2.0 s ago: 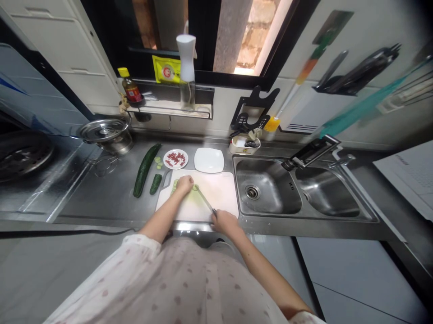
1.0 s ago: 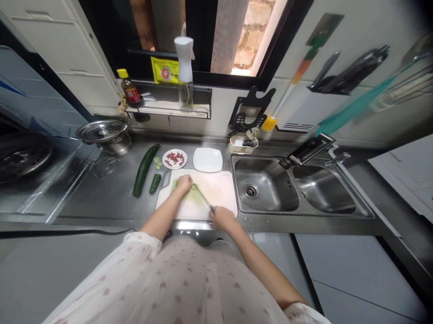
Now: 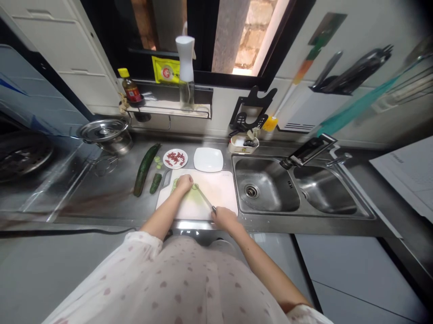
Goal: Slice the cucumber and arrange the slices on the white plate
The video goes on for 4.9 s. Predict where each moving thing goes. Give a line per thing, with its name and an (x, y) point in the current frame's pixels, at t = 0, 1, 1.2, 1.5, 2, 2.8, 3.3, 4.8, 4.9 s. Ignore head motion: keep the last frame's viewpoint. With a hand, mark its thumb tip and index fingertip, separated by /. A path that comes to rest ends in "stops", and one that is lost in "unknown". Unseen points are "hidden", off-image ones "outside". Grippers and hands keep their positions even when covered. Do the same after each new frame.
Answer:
black-handled kitchen knife: (208, 202) (208, 201) (210, 201) (211, 202) (213, 210) (213, 210) (212, 209) (234, 197) (233, 195)
thin cucumber slice: (195, 186) (195, 187) (194, 187) (195, 186) (197, 187) (189, 198) (174, 198) hidden hidden
left hand: (191, 184)/(191, 182) (191, 183)/(191, 182) (192, 183)/(191, 182) (191, 182)/(191, 183) (194, 186)/(194, 186) (188, 197)/(185, 198) (171, 199)/(169, 199) (193, 174)/(192, 170) (194, 171)/(192, 168)
right hand: (213, 212)/(214, 214) (214, 211)/(215, 213) (215, 209)/(217, 211) (216, 209)/(217, 210) (218, 217)/(220, 220) (218, 218)/(220, 221) (218, 217)/(219, 222) (233, 199)/(238, 201) (233, 192)/(238, 193)

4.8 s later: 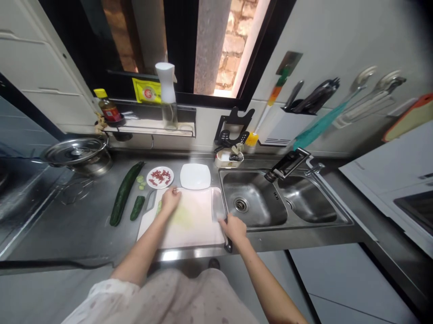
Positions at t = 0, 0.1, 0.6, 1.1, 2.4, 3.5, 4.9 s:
white square plate: (196, 176) (196, 176) (195, 176) (194, 177) (188, 209) stops
thin cucumber slice: hidden hidden hidden hidden hidden (155, 224) (184, 214)
left hand: (178, 193)/(177, 188) (180, 189)/(178, 185) (182, 186)/(182, 185) (179, 189)/(180, 187) (170, 224)/(171, 218) (153, 225)/(149, 224) (180, 209)/(180, 208)
right hand: (221, 217)/(227, 219) (221, 209)/(226, 210) (208, 183)/(209, 184) (210, 187)/(210, 184) (208, 221)/(206, 217) (209, 218)/(208, 212) (189, 211)/(187, 213)

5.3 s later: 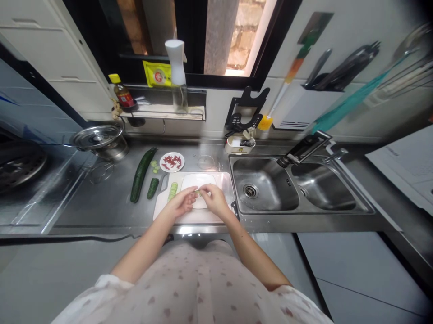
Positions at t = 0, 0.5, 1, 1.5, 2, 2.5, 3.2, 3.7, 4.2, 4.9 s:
thin cucumber slice: (198, 192) (198, 188) (199, 188) (198, 184) stops
left hand: (197, 188)/(198, 187) (200, 189)/(198, 181) (200, 188)/(197, 180) (197, 184)/(196, 178) (195, 182)/(197, 178) (196, 182)/(197, 180) (197, 180)/(198, 178) stops
right hand: (202, 190)/(199, 192) (203, 190)/(200, 191) (203, 189)/(200, 190) (203, 185)/(201, 186) stops

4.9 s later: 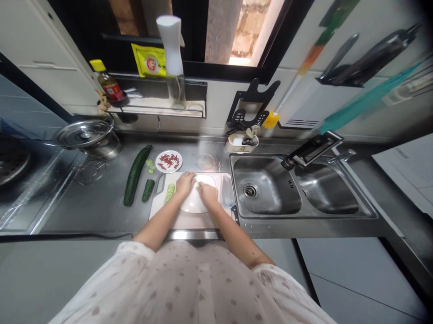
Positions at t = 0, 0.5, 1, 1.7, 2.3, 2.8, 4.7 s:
thin cucumber slice: hidden hidden hidden (167, 203) (168, 202) (175, 201) (187, 203)
left hand: (194, 179)/(196, 176) (194, 178)/(195, 175) (183, 183)/(185, 180) (165, 206)/(161, 203) (165, 204)/(164, 204) (174, 200)/(171, 200) unknown
right hand: (198, 187)/(199, 186) (198, 187)/(200, 186) (201, 189)/(201, 186) (208, 205)/(206, 199) (208, 207)/(206, 202) (200, 202)/(199, 198) (191, 202)/(191, 206)

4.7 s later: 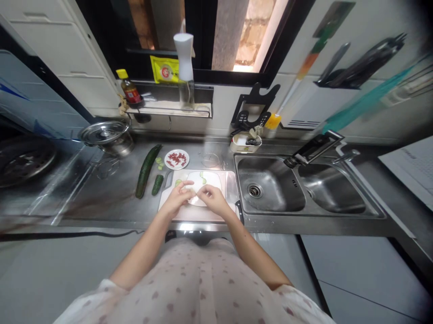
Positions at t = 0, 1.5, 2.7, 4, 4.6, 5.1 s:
thin cucumber slice: (195, 193) (203, 179) stops
right hand: (199, 192)/(199, 196) (206, 177)/(206, 178) stops

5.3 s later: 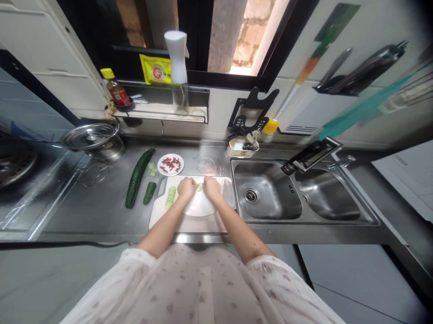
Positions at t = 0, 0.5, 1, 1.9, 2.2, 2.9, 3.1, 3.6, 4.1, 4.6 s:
left hand: (196, 184)/(194, 185) (197, 183)/(194, 185) (196, 183)/(194, 185) (195, 183)/(194, 184) (195, 184)/(193, 185) (193, 186)/(193, 185) (192, 188)/(194, 187) (194, 189)/(196, 189) (187, 196)/(189, 195) (169, 205)/(170, 201)
right hand: (205, 183)/(204, 182) (203, 183)/(203, 182) (202, 183)/(202, 182) (204, 185)/(204, 185) (206, 185)/(206, 186) (202, 188)/(200, 186) (200, 189)/(199, 188) (200, 188)/(199, 187) (207, 193)/(204, 191) (207, 201)/(204, 200)

